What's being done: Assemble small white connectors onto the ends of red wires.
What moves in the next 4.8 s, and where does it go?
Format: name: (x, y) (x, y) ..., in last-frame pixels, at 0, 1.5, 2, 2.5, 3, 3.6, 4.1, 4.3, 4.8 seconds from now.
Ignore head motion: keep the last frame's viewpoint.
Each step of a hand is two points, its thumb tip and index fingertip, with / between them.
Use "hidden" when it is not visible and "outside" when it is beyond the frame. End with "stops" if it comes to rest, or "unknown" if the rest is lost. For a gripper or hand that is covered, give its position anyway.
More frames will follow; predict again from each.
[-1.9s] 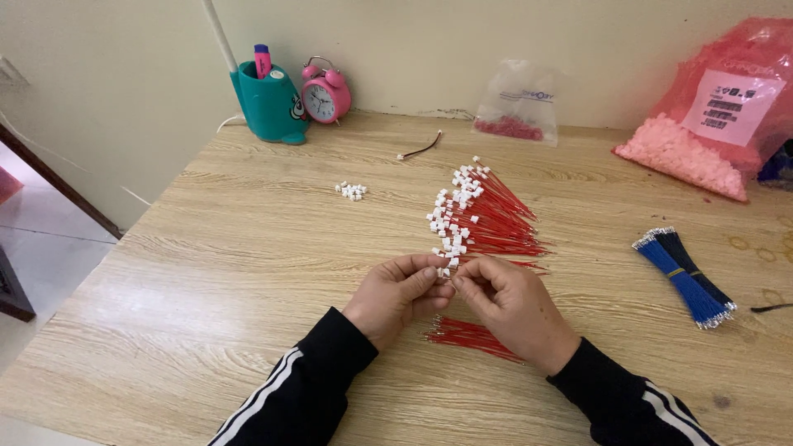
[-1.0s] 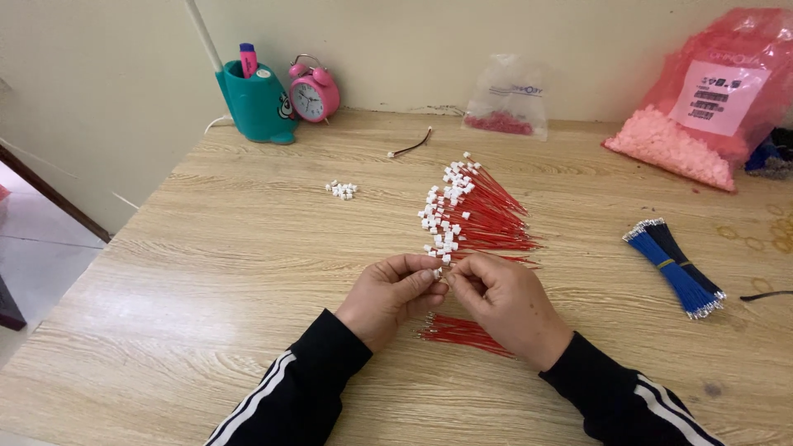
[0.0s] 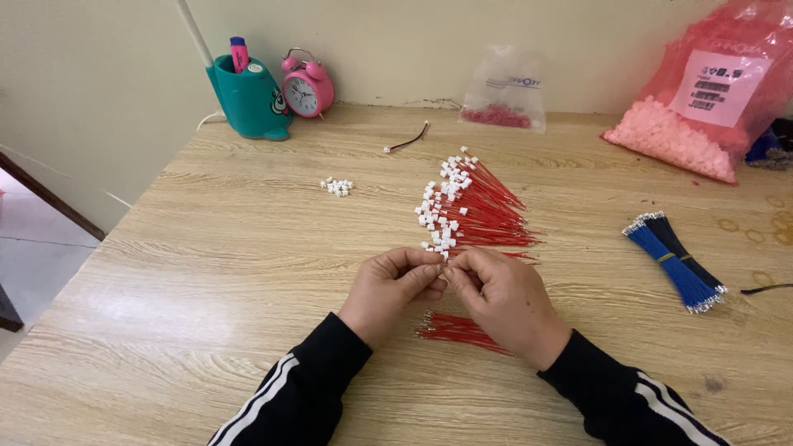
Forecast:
bunch of red wires: (461, 328) (461, 328) (461, 328) (461, 328) (461, 328) (449, 325) (451, 301) (451, 289) (468, 276)
left hand: (435, 267)/(440, 258) (426, 264)/(435, 257) (430, 266)/(437, 257) (435, 267)/(439, 260) (435, 266)/(439, 258) (406, 251)/(408, 234) (410, 255)/(412, 237) (419, 258)/(423, 241) (470, 271)/(483, 245)
right hand: (451, 269)/(452, 274) (452, 267)/(452, 275) (451, 269)/(455, 277) (450, 270)/(452, 277) (446, 267)/(444, 272) (454, 342)/(462, 318) (463, 304)/(469, 305) (463, 289)/(461, 288) (459, 295)/(447, 293)

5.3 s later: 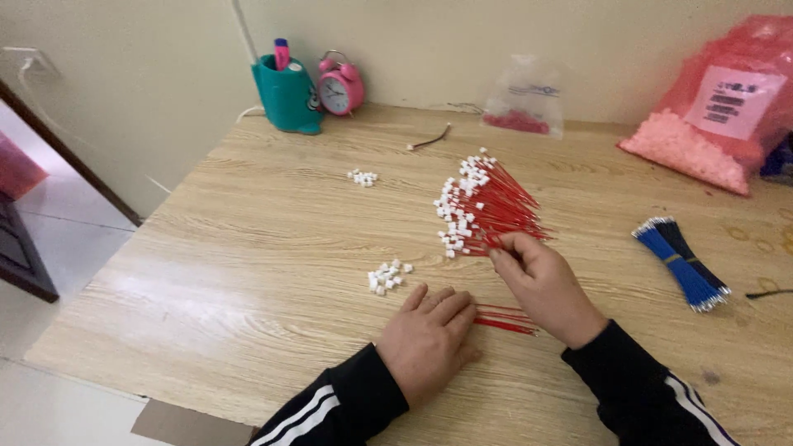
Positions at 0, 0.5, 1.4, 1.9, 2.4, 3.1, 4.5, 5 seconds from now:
bunch of red wires: (494, 244) (481, 249) (476, 256) (491, 251) (485, 254) (486, 255) (483, 259) (497, 223)
left hand: (478, 349)/(474, 304) (407, 270)/(404, 266) (461, 261)/(464, 260) (451, 258)/(464, 254) (448, 258)/(455, 252) (446, 261)/(457, 252) (454, 265)/(459, 258) (369, 245)/(370, 234)
right hand: (491, 253)/(487, 252) (484, 256)/(475, 256) (473, 262)/(470, 270) (479, 259)/(474, 258) (473, 260)/(470, 269) (473, 264)/(472, 271) (470, 265)/(470, 269) (499, 231)/(489, 229)

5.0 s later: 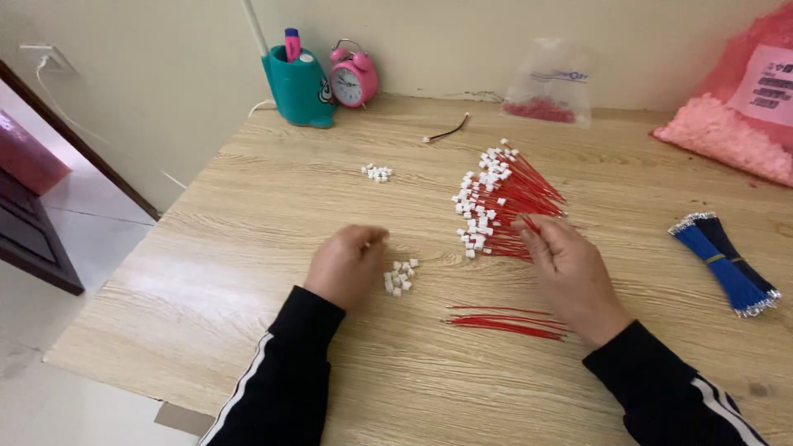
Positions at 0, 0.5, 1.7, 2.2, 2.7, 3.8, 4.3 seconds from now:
bunch of red wires: (527, 224) (526, 235) (498, 256) (495, 262) (515, 256) (525, 255) (523, 256)
left hand: (386, 245)/(387, 233) (423, 265)/(419, 259) (476, 253)/(479, 252) (485, 264)/(483, 260) (483, 263)/(486, 261) (476, 266)/(483, 250) (480, 267)/(485, 253)
right hand: (527, 232)/(515, 229) (523, 241)/(505, 241) (493, 256)/(486, 267) (493, 267)/(489, 278) (500, 263)/(495, 260) (503, 264)/(498, 262) (503, 269)/(502, 268)

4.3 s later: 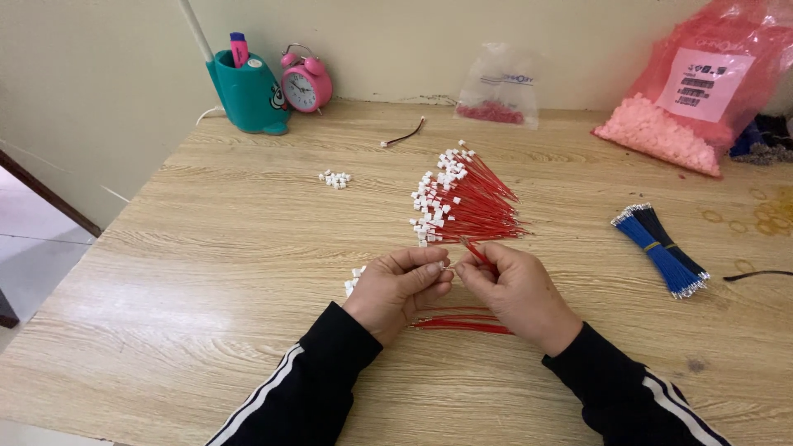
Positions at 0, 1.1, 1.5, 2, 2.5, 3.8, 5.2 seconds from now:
bunch of red wires: (478, 255) (495, 224) (458, 252) (445, 240) (452, 254) (470, 253) (465, 256)
small white connector: (444, 264) (421, 242) (421, 242) (421, 242) hidden hidden hidden
left hand: (438, 269)/(443, 254) (357, 267)/(357, 237) (391, 277)/(391, 262) (403, 269)/(406, 260) (439, 257)/(446, 245) (430, 254)/(438, 248) (437, 256)/(443, 249)
right hand: (460, 269)/(459, 269) (494, 235)/(493, 231) (460, 257)/(458, 256) (443, 248)/(442, 249) (451, 256)/(449, 268) (456, 260)/(451, 258) (450, 262)/(449, 269)

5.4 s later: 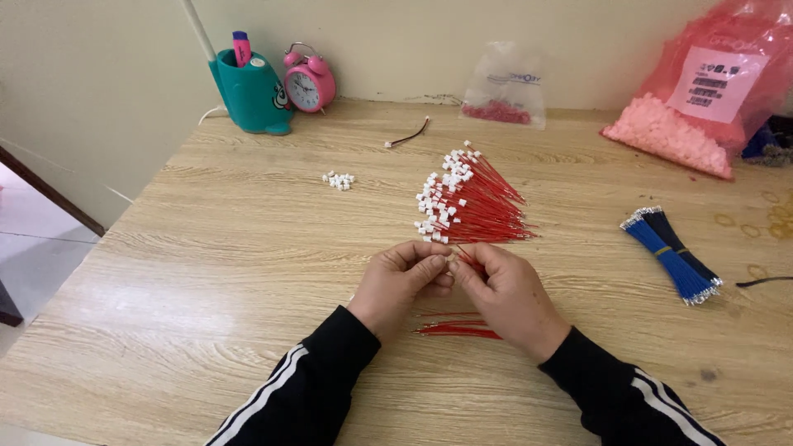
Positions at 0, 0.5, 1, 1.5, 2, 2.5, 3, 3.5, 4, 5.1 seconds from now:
bunch of red wires: (471, 260) (482, 224) (463, 249) (453, 264) (468, 250) (473, 255) (471, 256) (460, 264) (483, 227) (458, 256)
small white connector: (447, 260) (429, 247) (429, 247) hidden hidden hidden hidden hidden hidden hidden
left hand: (442, 256)/(449, 248) (405, 266)/(404, 247) (411, 264)/(410, 258) (446, 260)/(447, 252) (437, 255)/(444, 249) (428, 248)/(433, 255) (428, 250)/(437, 257) (439, 253)/(440, 264) (381, 241)/(378, 224) (364, 289)/(360, 284)
right hand: (455, 261)/(456, 269) (477, 231)/(467, 227) (461, 254)/(461, 262) (444, 262)/(445, 274) (457, 256)/(454, 261) (458, 265)/(455, 267) (454, 272)/(457, 271) (446, 267)/(450, 270) (485, 232)/(471, 225) (458, 262)/(459, 268)

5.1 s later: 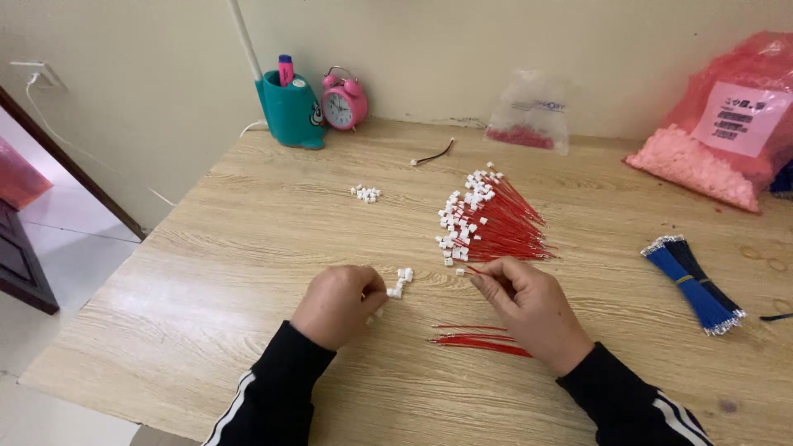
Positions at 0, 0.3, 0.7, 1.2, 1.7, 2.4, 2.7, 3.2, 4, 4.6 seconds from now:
left hand: (385, 298)/(381, 293) (374, 322)/(369, 303) (396, 294)/(399, 287) (462, 280)/(464, 272) (459, 277)/(463, 275) (449, 274)/(459, 263) (451, 276)/(459, 265) (454, 276)/(462, 267) (405, 239)/(405, 221) (424, 292)/(422, 283)
right hand: (476, 276)/(476, 282) (478, 279)/(477, 284) (476, 286)/(474, 282) (475, 285)/(471, 283) (474, 284)/(469, 277) (478, 284)/(475, 282) (478, 283)/(477, 286) (479, 280)/(476, 286) (502, 254)/(490, 250) (477, 280)/(477, 283)

